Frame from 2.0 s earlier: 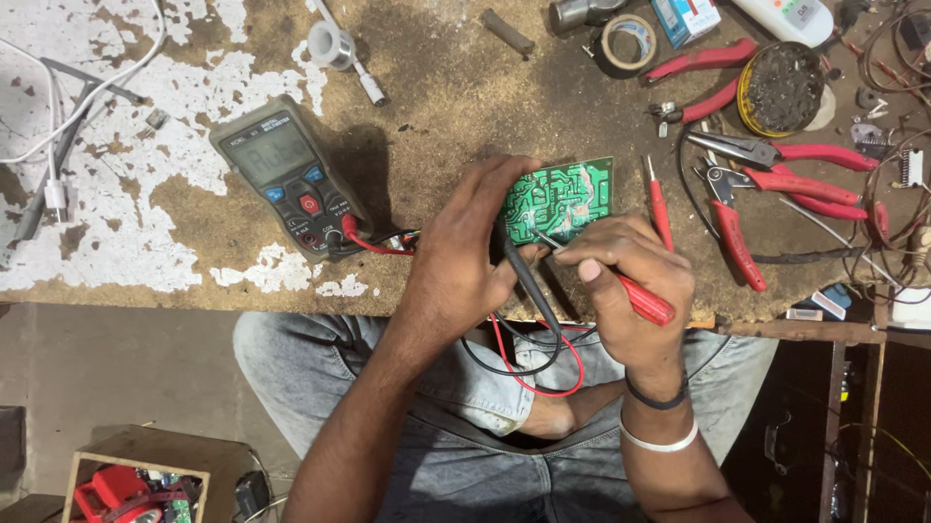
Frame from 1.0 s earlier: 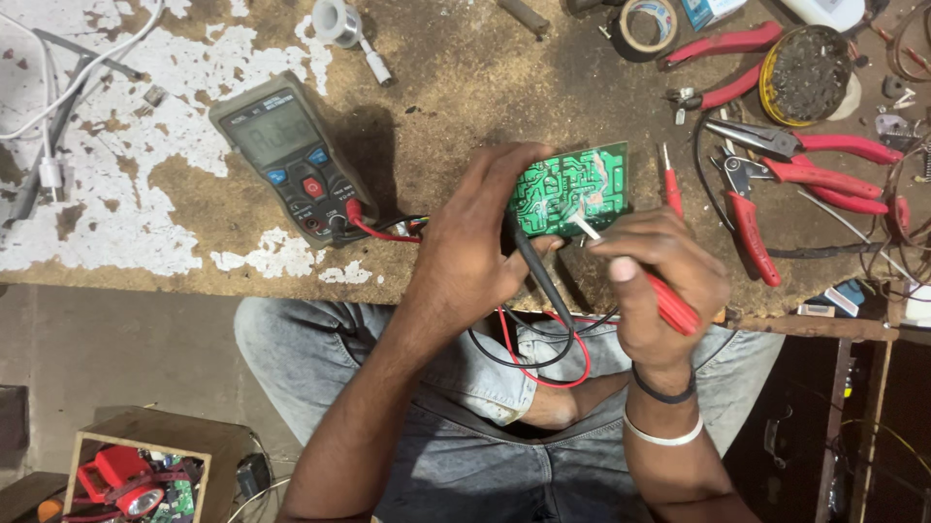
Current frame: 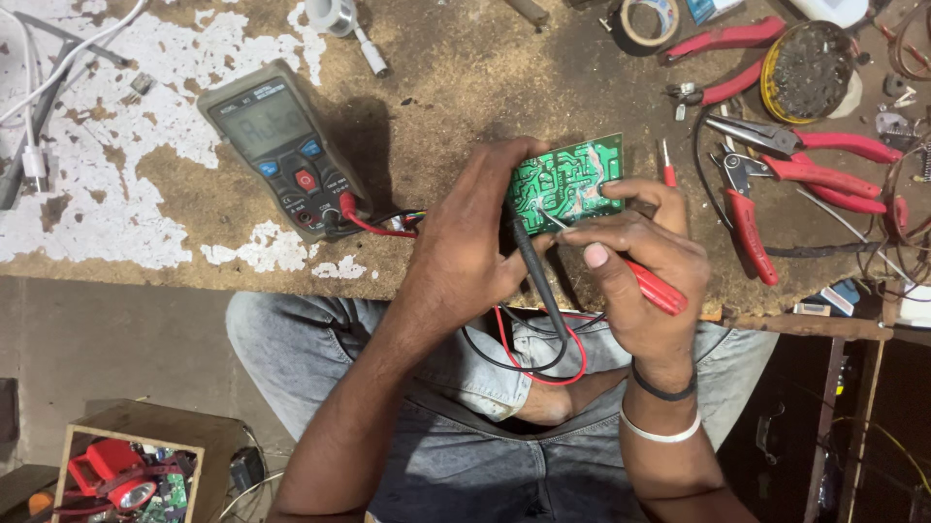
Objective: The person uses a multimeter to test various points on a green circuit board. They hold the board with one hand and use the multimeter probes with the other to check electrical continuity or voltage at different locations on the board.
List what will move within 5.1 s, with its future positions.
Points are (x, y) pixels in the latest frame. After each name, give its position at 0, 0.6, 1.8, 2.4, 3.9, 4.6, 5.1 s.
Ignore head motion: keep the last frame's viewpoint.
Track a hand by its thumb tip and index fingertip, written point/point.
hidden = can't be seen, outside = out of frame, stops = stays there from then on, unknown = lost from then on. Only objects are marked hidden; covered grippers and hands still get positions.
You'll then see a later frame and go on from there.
black multimeter probe: (535, 267) (532, 265) (533, 267) (532, 267) (488, 250) (467, 253) (455, 266)
red-handled screwdriver: (628, 269) (627, 268) (626, 267) (623, 267) (660, 246) (661, 229) (661, 236)
left hand: (550, 242)/(534, 145) (546, 239)/(533, 137) (547, 237)/(529, 139) (549, 240)/(528, 140) (557, 220)/(517, 108) (512, 230)/(516, 120) (502, 225)/(496, 100)
right hand: (580, 247)/(573, 228) (583, 240)/(571, 229) (582, 239)/(572, 227) (580, 242)/(574, 229) (626, 237)/(633, 196) (600, 212)/(642, 163) (623, 222)/(640, 181)

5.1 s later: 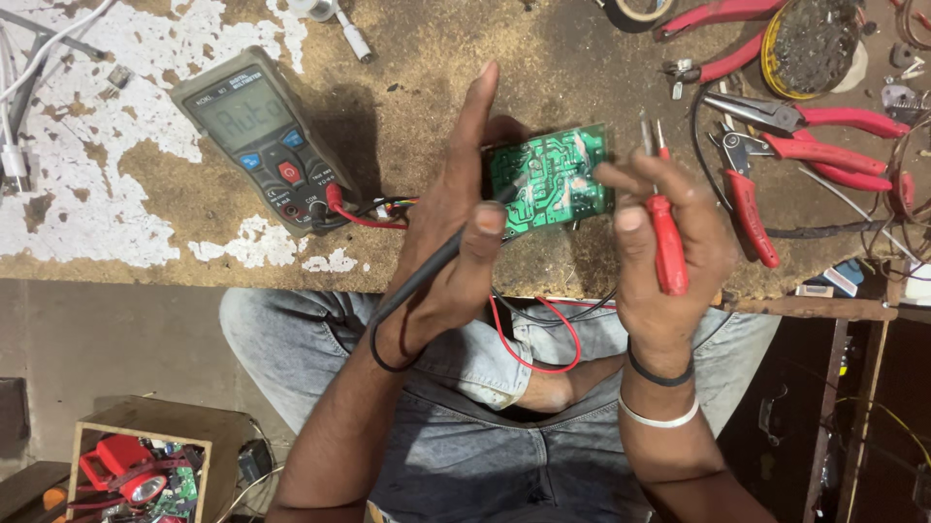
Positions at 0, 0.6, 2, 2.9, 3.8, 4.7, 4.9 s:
black multimeter probe: (439, 259) (462, 244) (468, 221) (453, 216) (458, 216) (448, 215) (448, 216)
red-handled screwdriver: (662, 221) (618, 253) (612, 257) (613, 264) (612, 260) (650, 256) (653, 251)
left hand: (487, 215)/(481, 77) (545, 218)/(526, 116) (496, 179)/(520, 140) (482, 179)/(517, 138) (486, 178)/(511, 135) stops
right hand: (621, 207)/(640, 162) (558, 242)/(576, 224) (566, 239)/(561, 218) (561, 246)/(556, 226) (564, 236)/(560, 219) (610, 234)/(591, 219) (620, 222)/(598, 212)

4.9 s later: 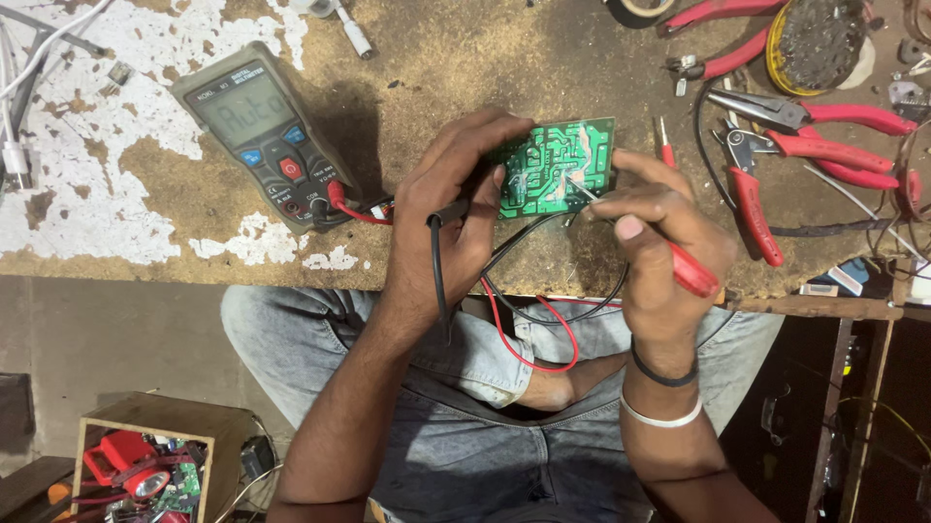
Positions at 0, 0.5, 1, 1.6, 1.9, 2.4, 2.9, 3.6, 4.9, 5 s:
green circuit board: (554, 169) (556, 169) (555, 167) (555, 168) (554, 163) (559, 164) (556, 155) (561, 155) stops
black multimeter probe: (452, 212) (451, 212) (452, 211) (453, 215) (462, 219) (471, 227) (489, 231) (505, 238) (543, 266) (547, 266)
red-handled screwdriver: (658, 248) (658, 248) (657, 247) (654, 249) (634, 265) (599, 252) (606, 245) (591, 249) stops
left hand: (494, 173)/(519, 128) (496, 175)/(520, 128) (496, 174)/(520, 126) (496, 174)/(520, 126) (503, 175)/(512, 121) (503, 180)/(526, 129) (515, 183)/(520, 122) (521, 193)/(517, 115) (545, 222)/(524, 100) (548, 214)/(526, 97)
right hand: (624, 219)/(602, 209) (626, 214)/(603, 205) (622, 214)/(597, 210) (614, 216)/(598, 209) (585, 248)/(579, 219) (555, 243)/(563, 209) (567, 231)/(567, 208) stops

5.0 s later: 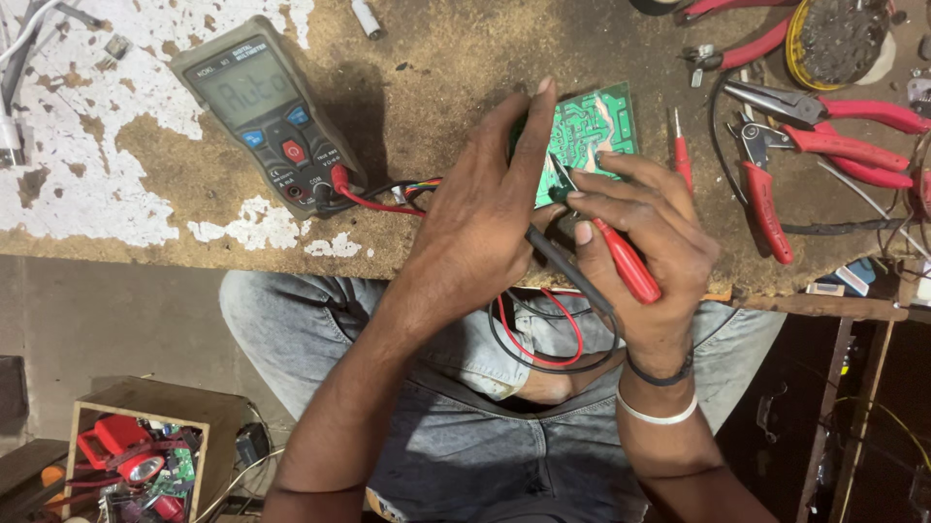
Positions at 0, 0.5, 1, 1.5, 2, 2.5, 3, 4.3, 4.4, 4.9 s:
green circuit board: (582, 144) (602, 138) (611, 131) (590, 137) (578, 137) stops
red-handled screwdriver: (611, 238) (621, 247) (637, 250) (618, 248) (605, 247) (602, 246) (604, 245) (606, 244) (609, 236) (610, 238)
left hand: (560, 207)/(542, 83) (539, 211)/(553, 74) (564, 207)/(560, 74) (558, 211)/(547, 87) (547, 211)/(538, 87) (548, 208)/(536, 88) stops
right hand: (575, 220)/(576, 197) (590, 228)/(594, 202) (603, 221)/(611, 203) (590, 229)/(600, 188) (572, 226)/(572, 199) (569, 226)/(571, 210) (568, 223)/(571, 210) (570, 219)/(570, 206) (576, 215)/(576, 205) (576, 216)/(578, 206)

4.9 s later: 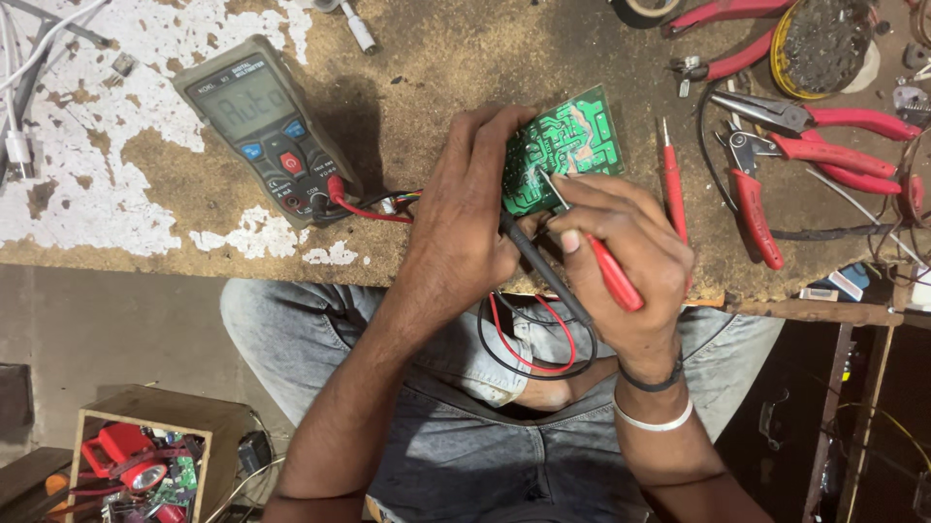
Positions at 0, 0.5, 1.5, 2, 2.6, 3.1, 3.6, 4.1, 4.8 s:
left hand: (539, 216)/(522, 108) (525, 215)/(517, 108) (526, 222)/(516, 107) (520, 214)/(513, 105) (507, 221)/(513, 108) (519, 215)/(514, 104) stops
right hand: (563, 226)/(565, 216) (559, 235)/(558, 224) (551, 235)/(548, 223) (549, 236)/(547, 221) (543, 235)/(544, 220) (546, 236)/(542, 223) (552, 234)/(550, 222) (554, 231)/(555, 218) (549, 235)/(548, 223)

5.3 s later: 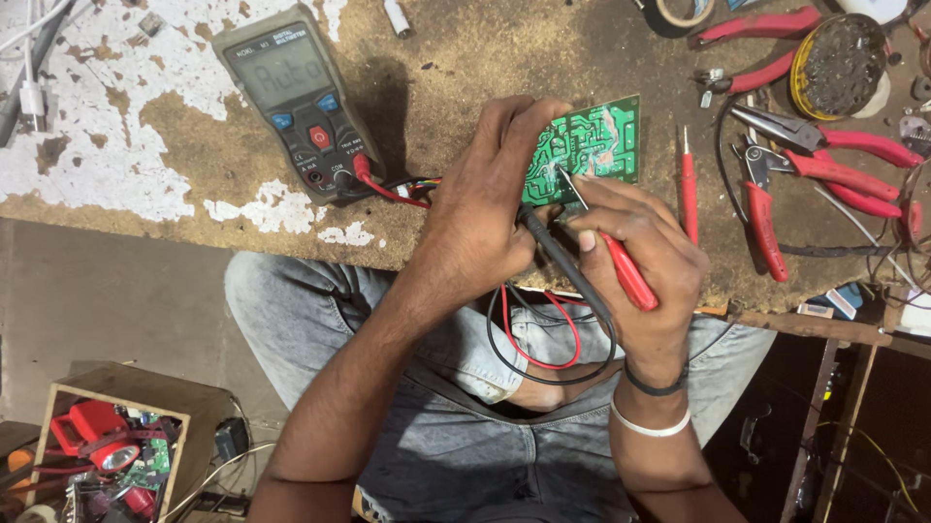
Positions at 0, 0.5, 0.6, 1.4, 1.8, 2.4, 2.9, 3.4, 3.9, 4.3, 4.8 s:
black multimeter probe: (557, 254) (556, 254) (556, 254) (563, 254) (561, 254) (562, 254) (560, 254) (561, 254) (560, 253) (556, 257) (552, 236)

